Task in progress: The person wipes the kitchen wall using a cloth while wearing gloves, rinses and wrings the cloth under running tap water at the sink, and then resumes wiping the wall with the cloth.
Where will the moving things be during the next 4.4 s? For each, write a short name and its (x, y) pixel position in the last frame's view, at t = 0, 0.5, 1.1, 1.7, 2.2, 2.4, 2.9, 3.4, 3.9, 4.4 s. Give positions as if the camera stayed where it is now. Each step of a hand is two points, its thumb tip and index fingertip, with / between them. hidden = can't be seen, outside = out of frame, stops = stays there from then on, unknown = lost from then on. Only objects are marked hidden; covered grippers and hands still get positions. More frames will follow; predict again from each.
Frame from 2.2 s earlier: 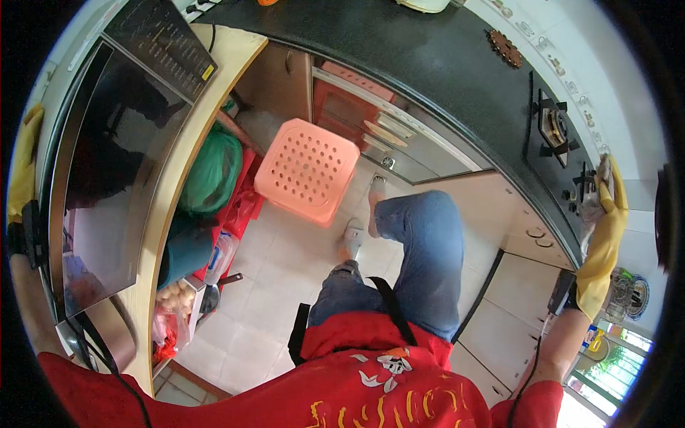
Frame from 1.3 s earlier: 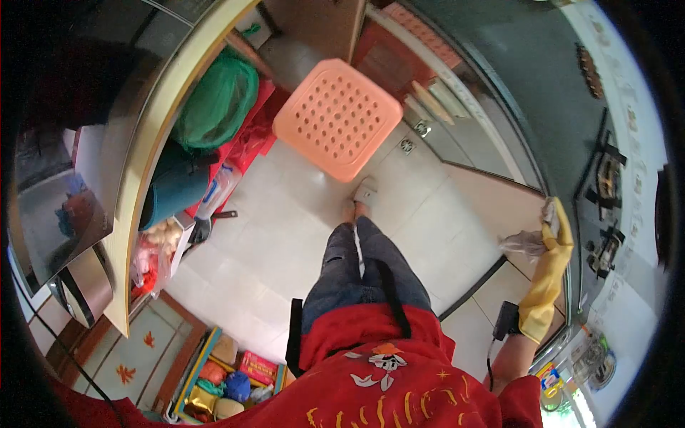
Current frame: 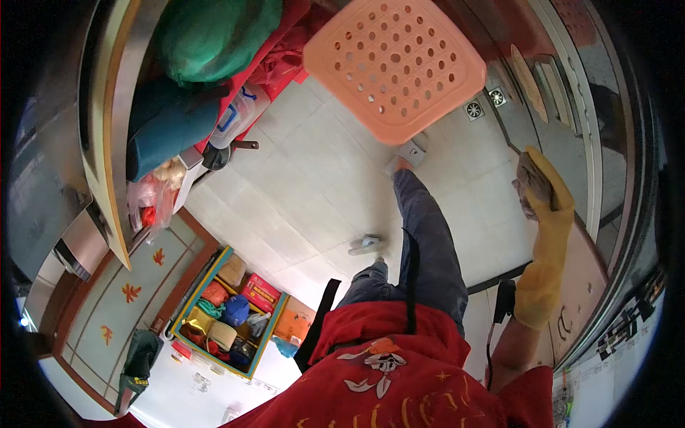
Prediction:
grey cleaning cloth: (532, 184) (503, 181) (506, 215) (525, 267) (472, 405) (450, 423) (437, 422) (429, 421) (469, 419) (473, 413)
right hand: (527, 185)/(533, 152) (501, 186)/(501, 144) (503, 215)/(510, 182) (523, 265)/(541, 240) (465, 401)/(490, 407) (444, 419)/outside outside (429, 420)/(433, 422) (469, 422)/(470, 420) (466, 417)/(463, 417)

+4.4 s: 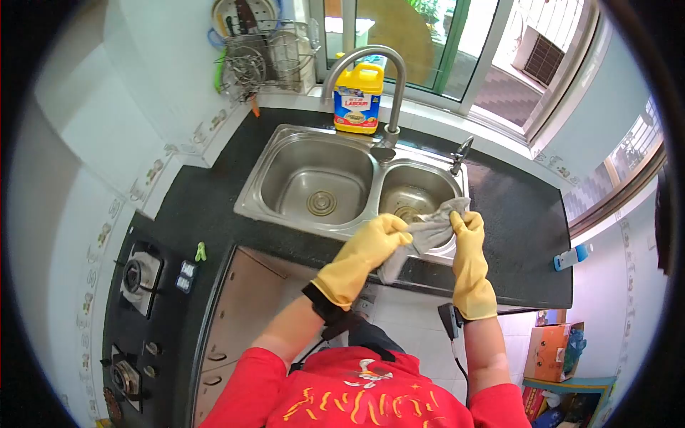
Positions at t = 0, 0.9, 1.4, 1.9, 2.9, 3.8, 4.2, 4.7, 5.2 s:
grey cleaning cloth: (425, 232) (403, 207) (406, 168) (349, 139) (317, 195) (324, 203) (324, 205) (332, 178) (317, 176)
round metal sink strainer: (406, 214) (406, 214) (406, 214) (406, 214) (404, 222) (446, 182) (414, 143) stops
left hand: (407, 234)/(406, 227) (351, 166)/(357, 167) (322, 183)/(325, 179) (334, 148)/(335, 145) (308, 193)/(306, 190) (315, 189)/(315, 188) (317, 196)/(319, 195) (328, 173)/(324, 176) (322, 148)/(319, 151)
right hand: (452, 209)/(458, 215) (410, 194)/(418, 186) (405, 144)/(404, 153) (363, 106)/(365, 122) (404, 227)/(407, 224) (443, 185)/(445, 185) (415, 144)/(421, 141) (414, 136)/(409, 144) (382, 154)/(388, 159)

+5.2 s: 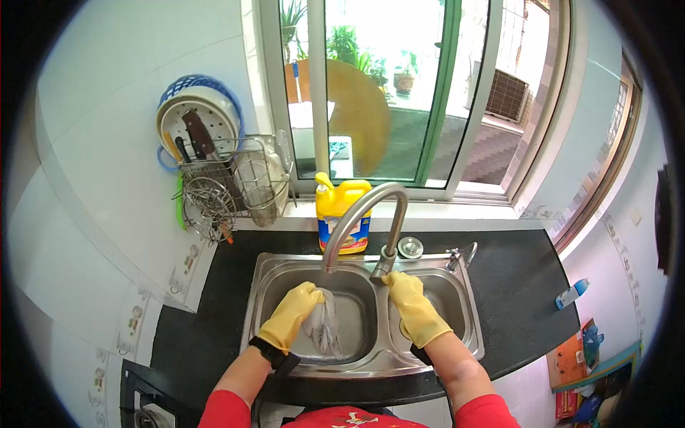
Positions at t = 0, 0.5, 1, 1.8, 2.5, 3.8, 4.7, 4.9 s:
grey cleaning cloth: (323, 321) (323, 300) (333, 300) (328, 313) (321, 308) (328, 301) (333, 314) (335, 317)
left hand: (321, 291)/(317, 291) (327, 291)/(314, 289) (334, 290)/(326, 288) (336, 299)/(330, 296) (319, 302)/(310, 297) (300, 278)/(325, 281) (320, 273)/(317, 270) (317, 272)/(331, 270)
right hand: (382, 276)/(388, 278) (383, 278)/(388, 279) (382, 279)/(386, 278) (336, 298)/(330, 290) (338, 287)/(331, 283) (326, 280)/(326, 279) (330, 277)/(332, 276) (320, 290)/(323, 278)

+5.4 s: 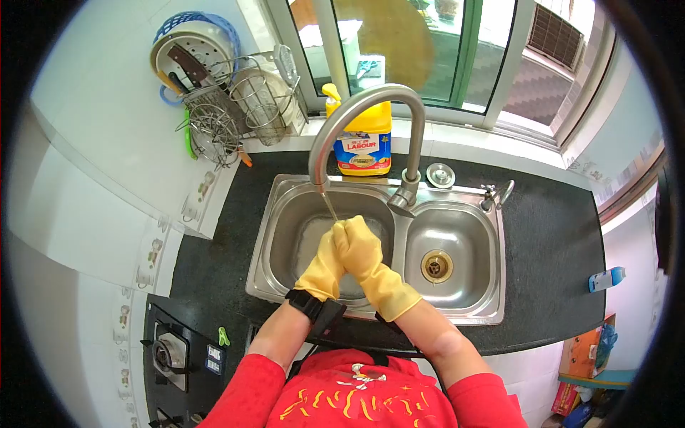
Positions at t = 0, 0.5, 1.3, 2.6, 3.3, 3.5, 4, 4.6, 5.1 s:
grey cleaning cloth: (347, 255) (352, 263) (359, 260) outside hidden outside outside outside outside
left hand: (357, 234)/(362, 231) (343, 250)/(355, 247) (346, 238)/(363, 242) unknown
right hand: (334, 226)/(339, 226) (358, 240)/(353, 248) (401, 206)/(391, 212) outside unknown

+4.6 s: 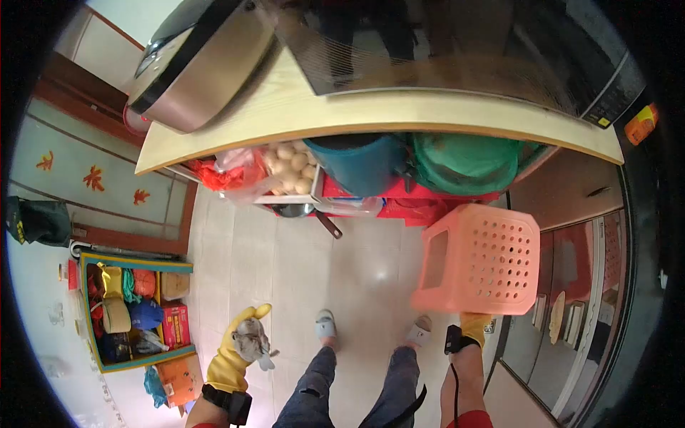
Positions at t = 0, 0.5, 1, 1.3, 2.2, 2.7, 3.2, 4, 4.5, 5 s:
grey cleaning cloth: (252, 342) (212, 322) (230, 335) (248, 325) (326, 363) (313, 391) (275, 384) (196, 308) (119, 276) (140, 305)
pink plastic stool: (487, 260) (384, 285) (355, 283) (350, 280) (310, 285) (310, 285) (310, 285) (310, 285) (310, 285) (332, 282)
left hand: (244, 305)/(264, 304) (208, 293)/(225, 293) (228, 308)/(247, 309) (241, 296)/(262, 296) (307, 332)/(331, 320) (308, 387)/(325, 364) (262, 370)/(297, 360) (170, 269)/(193, 271) (117, 273)/(118, 256) (138, 296)/(147, 291)
right hand: (498, 292)/(490, 275) (396, 317)/(391, 302) (361, 318)/(355, 307) (368, 328)/(363, 323) (324, 367)/(329, 347) (335, 415)/(325, 409) (294, 416)/(292, 405) (352, 334)/(343, 306) (367, 331)/(372, 323) (367, 321)/(369, 316)

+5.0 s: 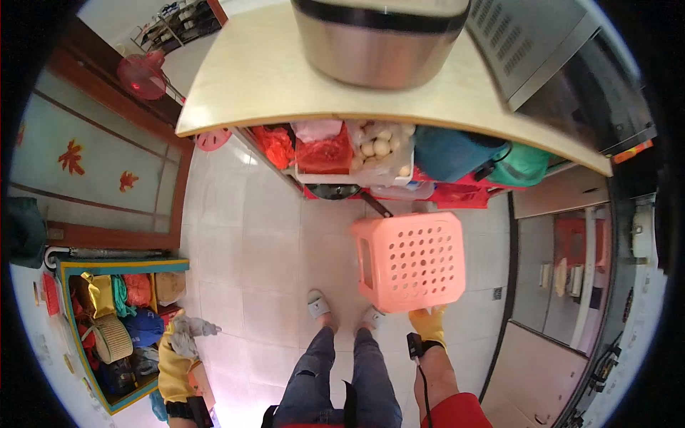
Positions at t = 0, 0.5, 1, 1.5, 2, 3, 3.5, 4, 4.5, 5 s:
grey cleaning cloth: (189, 335) (208, 300) (192, 273) (201, 268) (250, 249) outside hidden hidden hidden hidden
pink plastic stool: (414, 261) (392, 274) (370, 263) (352, 254) (340, 238) (340, 238) (340, 238) (340, 238) (340, 238) hidden
left hand: (184, 322)/(196, 311) (197, 286)/(210, 280) (181, 261)/(195, 257) (195, 254)/(209, 253) (240, 236)/(259, 224) unknown
right hand: (439, 293)/(431, 289) (408, 309)/(399, 293) unknown

